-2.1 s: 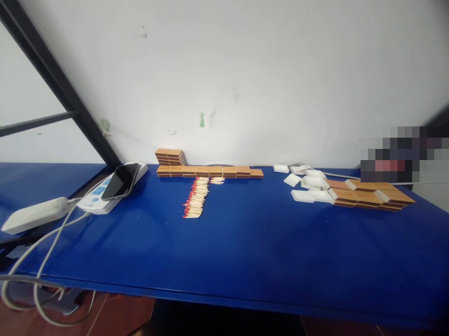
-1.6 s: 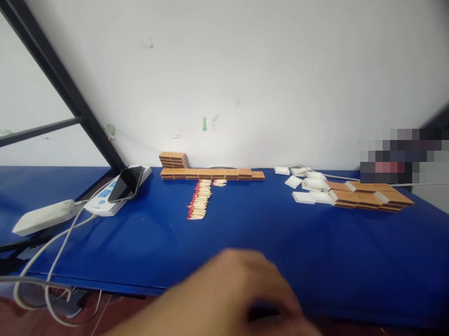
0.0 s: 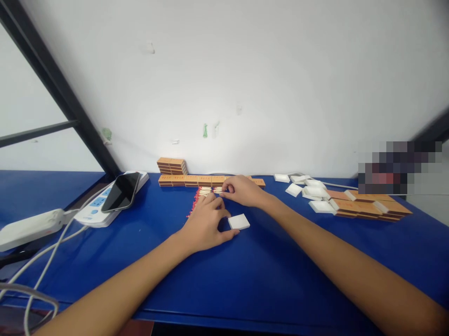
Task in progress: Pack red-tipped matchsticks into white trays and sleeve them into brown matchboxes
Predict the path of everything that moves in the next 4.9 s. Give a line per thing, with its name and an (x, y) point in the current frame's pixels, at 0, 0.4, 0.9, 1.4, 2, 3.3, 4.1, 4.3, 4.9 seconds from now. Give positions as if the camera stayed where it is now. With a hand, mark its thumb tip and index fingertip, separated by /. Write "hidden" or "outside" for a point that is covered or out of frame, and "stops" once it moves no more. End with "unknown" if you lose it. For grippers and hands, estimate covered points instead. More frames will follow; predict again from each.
white matchbox tray: (239, 222) (236, 220) (232, 228) (232, 223) (227, 215) stops
small bunch of red-tipped matchsticks: (218, 193) (226, 197) (237, 202) (237, 202) (236, 201) (236, 200) (225, 214) hidden hidden
left hand: (239, 234)/(231, 219) (228, 222)/(231, 216) (232, 241)/(233, 218) (228, 232)/(227, 219) (224, 224)/(221, 212) stops
right hand: (223, 193)/(225, 194) (230, 195)/(233, 199) (243, 204)/(245, 205) (245, 203)/(245, 205) (244, 201)/(245, 204) (240, 202)/(242, 201) (233, 204)/(234, 207) (231, 193)/(229, 196) (234, 198)/(236, 201)

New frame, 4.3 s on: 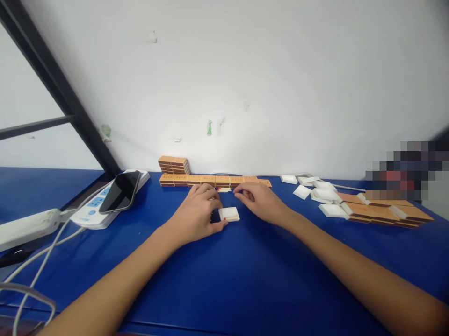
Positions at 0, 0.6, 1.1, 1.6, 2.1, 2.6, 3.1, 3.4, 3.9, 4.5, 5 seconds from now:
small bunch of red-tipped matchsticks: hidden (229, 197) (228, 195) (228, 196) (227, 197) (227, 209) hidden hidden hidden hidden hidden
red-tipped matchstick: hidden hidden hidden hidden (228, 194) (228, 194) (228, 194) (230, 197) (232, 199) (233, 202) hidden
right hand: (236, 195)/(234, 197) (239, 200)/(241, 203) (232, 197)/(234, 199) (233, 198)/(233, 197) (233, 198)/(234, 198) (235, 207)/(235, 209) (234, 195)/(230, 193) (235, 196)/(238, 198) (237, 197)/(239, 199) (239, 199)/(240, 202) (231, 193)/(229, 195)

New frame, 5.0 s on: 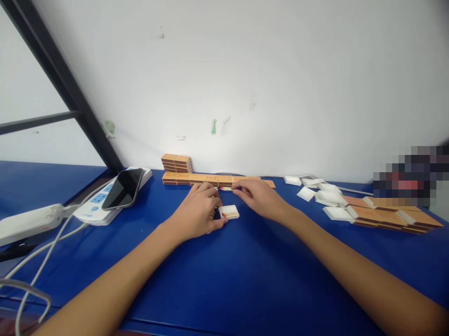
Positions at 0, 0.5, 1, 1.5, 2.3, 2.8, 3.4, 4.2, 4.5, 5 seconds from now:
small bunch of red-tipped matchsticks: (226, 189) (227, 194) (231, 200) (231, 204) hidden hidden hidden hidden hidden hidden
red-tipped matchstick: hidden hidden (231, 195) (231, 195) (230, 197) (227, 210) hidden hidden hidden hidden
right hand: (235, 192)/(232, 194) (232, 194)/(232, 196) (238, 202)/(240, 203) (236, 204)/(237, 205) (235, 198)/(238, 200) (234, 204)/(233, 207) (232, 195)/(231, 194) (233, 197)/(231, 198) (235, 194)/(229, 190) (234, 194)/(229, 191)

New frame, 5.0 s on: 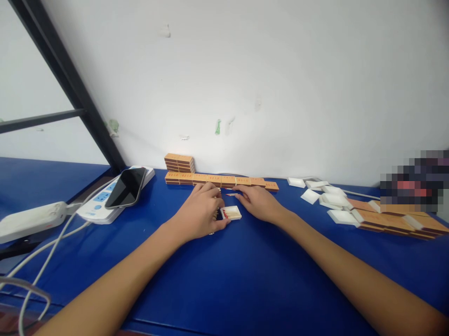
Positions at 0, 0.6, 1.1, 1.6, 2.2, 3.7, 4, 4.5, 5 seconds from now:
white matchbox tray: (231, 213) (231, 213) (230, 213) (231, 213) (216, 190) (219, 197) (225, 202) (229, 209) (233, 216)
red-tipped matchstick: (231, 194) (233, 197) (232, 200) (231, 212) hidden hidden hidden hidden hidden
small bunch of red-tipped matchsticks: hidden hidden hidden (234, 197) (234, 197) (235, 196) (230, 200) (231, 208) hidden
left hand: (228, 221)/(223, 212) (229, 222)/(224, 212) (228, 222)/(224, 213) (230, 222)/(225, 212) (215, 197)/(208, 190) (218, 203)/(212, 195) (224, 209)/(217, 201) (228, 216)/(223, 205) (232, 226)/(229, 213)
right hand: (237, 195)/(233, 191) (241, 197)/(241, 198) (238, 200)/(239, 201) (241, 210)/(240, 212) (224, 222)/(226, 224) (244, 196)/(244, 198) (238, 198)/(239, 201) (240, 210)/(241, 212) (238, 214)/(238, 216)

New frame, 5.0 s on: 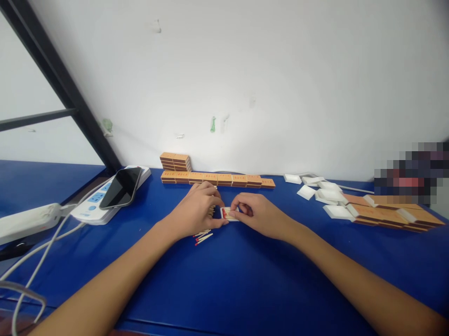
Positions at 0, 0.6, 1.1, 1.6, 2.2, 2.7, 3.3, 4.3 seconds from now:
white matchbox tray: (229, 214) (221, 198) (222, 202) (228, 210) (223, 200) stops
small bunch of red-tipped matchsticks: (204, 238) (204, 239) (211, 239) (229, 209) hidden hidden hidden hidden
red-tipped matchstick: hidden hidden hidden hidden (202, 237) (201, 241) (200, 240) (224, 204)
left hand: (228, 223)/(225, 210) (218, 205)/(214, 197) (219, 208)/(216, 200) (226, 218)/(223, 207) (220, 206)/(216, 198) stops
right hand: (234, 211)/(234, 214) (214, 238)/(211, 237) (221, 236)/(223, 240) (237, 206)/(238, 209) (212, 234)/(211, 238) (212, 238)/(213, 241) (210, 236)/(210, 236) (231, 206)/(229, 210)

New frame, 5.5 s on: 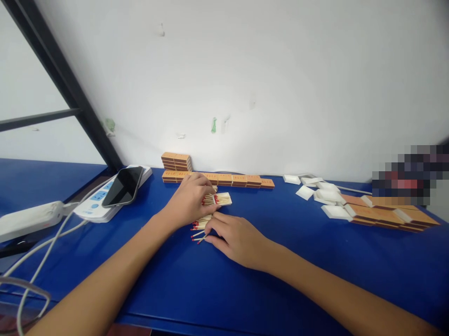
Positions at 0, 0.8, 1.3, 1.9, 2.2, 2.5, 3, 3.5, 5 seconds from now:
white matchbox tray: (222, 199) (223, 199) (227, 206) (223, 199) (223, 199) (223, 200) (230, 208) (230, 211) (231, 214)
red-tipped matchstick: (201, 240) (200, 241) (227, 205) hidden hidden hidden hidden hidden hidden
red-tipped matchstick: (198, 235) (198, 235) (198, 235) (199, 235) (200, 238) (209, 234) (230, 207) hidden hidden
left hand: (220, 205)/(216, 198) (220, 206)/(216, 198) (224, 214)/(221, 202) (220, 206)/(216, 197) (220, 206)/(216, 198) (220, 207)/(217, 197) (226, 216)/(225, 205) (227, 219)/(225, 208) (228, 222)/(226, 210)
right hand: (209, 238)/(209, 236) (208, 239)/(210, 241) (235, 203)/(235, 206) (208, 236)/(207, 238) (209, 235)/(210, 237) (219, 228)/(221, 233) (237, 204)/(236, 207) (241, 206)/(242, 210) (236, 207)/(236, 209)

